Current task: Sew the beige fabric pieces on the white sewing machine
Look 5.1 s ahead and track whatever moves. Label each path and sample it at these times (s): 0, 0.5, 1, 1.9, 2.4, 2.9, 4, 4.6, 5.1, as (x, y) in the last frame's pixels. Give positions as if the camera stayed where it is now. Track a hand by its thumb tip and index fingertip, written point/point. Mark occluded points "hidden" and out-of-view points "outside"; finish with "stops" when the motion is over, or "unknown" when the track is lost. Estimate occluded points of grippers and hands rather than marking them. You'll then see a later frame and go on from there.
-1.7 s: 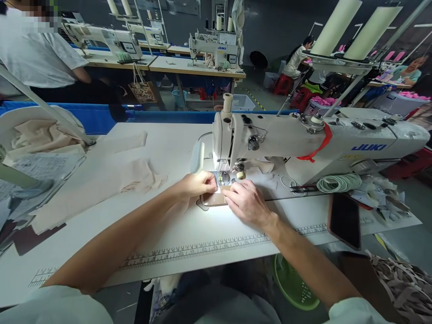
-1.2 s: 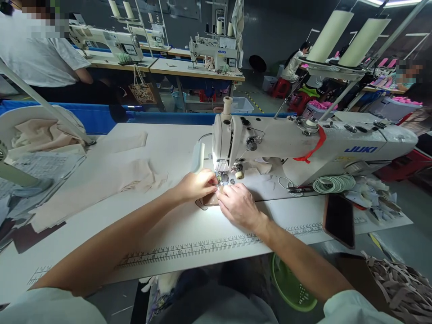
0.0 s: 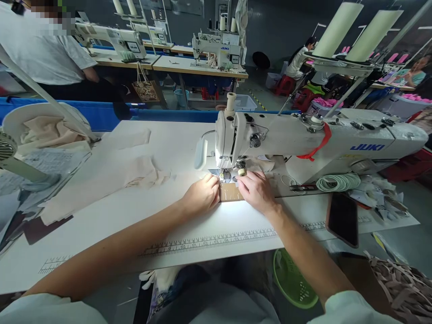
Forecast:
sheer beige fabric panel: (192, 200) (193, 197) (193, 192) (203, 180) (139, 219) (133, 216) (141, 192) stops
sheer beige fabric panel: hidden hidden hidden hidden (92, 177) (101, 180) (189, 205) stops
right hand: (239, 179)/(235, 182) (235, 170)/(238, 180) (233, 171)/(236, 181) (212, 191)/(210, 185) (220, 188)/(222, 195) (232, 187)/(231, 192) (223, 202)/(218, 199) unknown

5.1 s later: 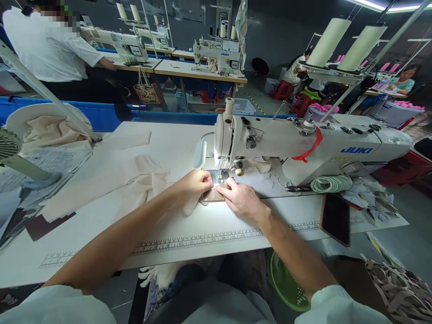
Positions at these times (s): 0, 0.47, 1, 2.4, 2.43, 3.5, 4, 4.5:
sheer beige fabric panel: (142, 189) (142, 189) (142, 189) (142, 189) (142, 189) (170, 313) (168, 278) hidden
sheer beige fabric panel: (190, 202) (188, 201) (186, 196) (183, 192) (183, 193) outside (163, 277) hidden
left hand: (212, 187)/(208, 188) (210, 196)/(217, 196) (214, 193)/(213, 194) (217, 187)/(215, 190) (217, 187)/(215, 190) (94, 311)/(104, 308) unknown
right hand: (225, 194)/(218, 191) (223, 195)/(218, 192) (236, 183)/(228, 181) (233, 172)/(234, 179) (233, 173)/(235, 180) (202, 277)/(207, 282) (210, 269)/(212, 270) (260, 179)/(258, 179)

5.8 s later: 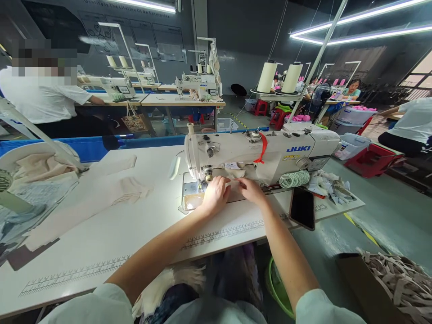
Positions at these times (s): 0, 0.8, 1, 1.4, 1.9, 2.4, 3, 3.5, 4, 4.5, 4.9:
small sheer fabric piece: (233, 186) (201, 200) (178, 199) (171, 205) (171, 205) (193, 202) (198, 201) (200, 200) (201, 198) (203, 199) (205, 194)
sheer beige fabric panel: (95, 202) (95, 202) (95, 202) (97, 203) (92, 208) (144, 219) (160, 225) (160, 225) (162, 223) (162, 224) (166, 220)
left hand: (228, 186)/(230, 184) (192, 198)/(191, 202) (168, 197)/(170, 199) (142, 188)/(142, 190) (135, 180)/(134, 182) (179, 197)/(175, 201) (196, 197)/(192, 199) (196, 197)/(193, 199) (194, 197)/(198, 198) (194, 203)/(200, 199) (197, 198)/(199, 199)
right hand: (238, 187)/(230, 181) (238, 186)/(231, 183) (238, 185)/(233, 184) (239, 182)/(235, 181) (200, 216)/(196, 210) (193, 208)/(196, 202) (201, 203)/(203, 204) (203, 202)/(204, 203) (200, 206)/(202, 207) (208, 196)/(205, 195) (213, 190)/(210, 189)

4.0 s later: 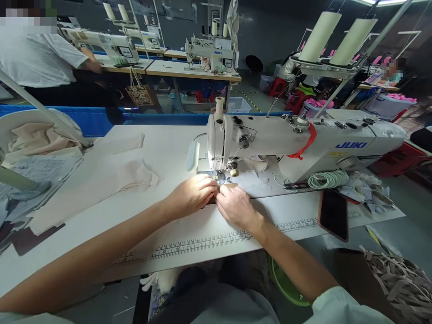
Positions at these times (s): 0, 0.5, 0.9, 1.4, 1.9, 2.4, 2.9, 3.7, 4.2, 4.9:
small sheer fabric piece: (217, 189) (219, 190) (221, 184) (222, 181) (223, 181) (212, 184) (204, 195) stops
sheer beige fabric panel: (175, 214) (175, 215) (179, 210) (178, 209) (179, 204) (175, 205) (181, 219) (140, 237) (137, 232) (140, 230)
sheer beige fabric panel: (95, 189) (95, 189) (95, 189) (95, 189) (95, 189) (95, 189) (95, 189) (95, 189) (98, 188) (86, 185)
left hand: (212, 190)/(216, 191) (211, 195)/(216, 191) (213, 190)/(215, 190) (214, 191)/(215, 191) (212, 187)/(214, 188) (200, 178)/(197, 184) (198, 195)/(192, 206) (156, 195)/(155, 197) (152, 175)/(148, 181) (59, 148)/(54, 149)
right hand: (217, 199)/(218, 199) (226, 189)/(221, 186) (232, 183)/(227, 181) (230, 171)/(233, 180) (230, 172)/(232, 181) (225, 183)/(224, 189) (199, 201)/(209, 197) (212, 195)/(215, 198) (213, 194)/(215, 201) (216, 190)/(215, 195)

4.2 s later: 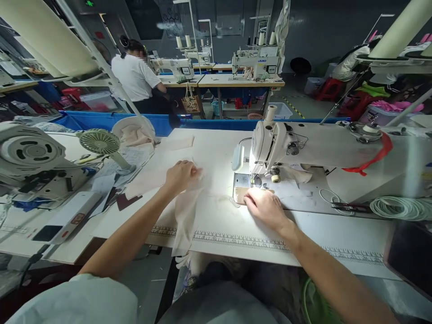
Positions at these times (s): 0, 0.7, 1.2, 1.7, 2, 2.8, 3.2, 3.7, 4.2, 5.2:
small sheer fabric piece: (240, 196) (239, 196) (244, 194) (250, 194) (249, 194) (251, 193) hidden hidden hidden hidden
sheer beige fabric panel: (186, 214) (188, 214) (189, 225) (193, 188) stops
sheer beige fabric panel: (162, 176) (156, 172) (203, 206) (224, 209) (226, 206) (225, 204) (222, 205) (222, 197) (224, 196) (223, 194)
left hand: (198, 171)/(194, 175) (148, 144)/(145, 144) (213, 192)/(207, 201) (249, 191)/(243, 194) (248, 190)/(243, 192) (245, 186)/(243, 189) (246, 202)/(252, 200) (247, 196)/(249, 194) (249, 195)/(252, 192) (249, 192)/(249, 192)
right hand: (248, 197)/(249, 204) (251, 194)/(250, 198) (258, 197)/(254, 197) (252, 201)/(253, 205) (256, 201)/(253, 202) (259, 199)/(252, 196) (259, 198)/(253, 198) (275, 186)/(266, 186) (271, 186)/(265, 188) (268, 179)/(271, 189)

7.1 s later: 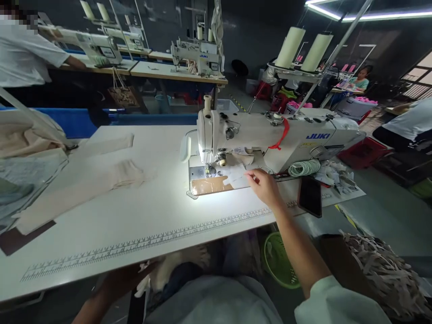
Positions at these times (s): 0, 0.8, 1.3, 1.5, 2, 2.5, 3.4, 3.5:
small sheer fabric piece: (238, 178) (240, 169) (195, 184) (185, 184) (184, 189) (199, 185) (208, 184) (208, 184)
sheer beige fabric panel: (81, 191) (81, 191) (81, 191) (81, 191) (86, 189) (135, 199) (165, 203) (166, 204)
left hand: (162, 268)/(164, 268) (237, 169)/(235, 171) (183, 183)/(181, 188) (180, 182)/(177, 182) (143, 172)/(140, 179) (180, 180)/(178, 185) (205, 181)/(200, 183) (205, 181)/(200, 183)
right hand: (248, 175)/(244, 176) (245, 167)/(244, 169) (247, 173)/(245, 175) (246, 171)/(245, 173) (243, 170)/(238, 169) (208, 192)/(205, 185) (215, 185)/(214, 188) (214, 186)/(211, 186)

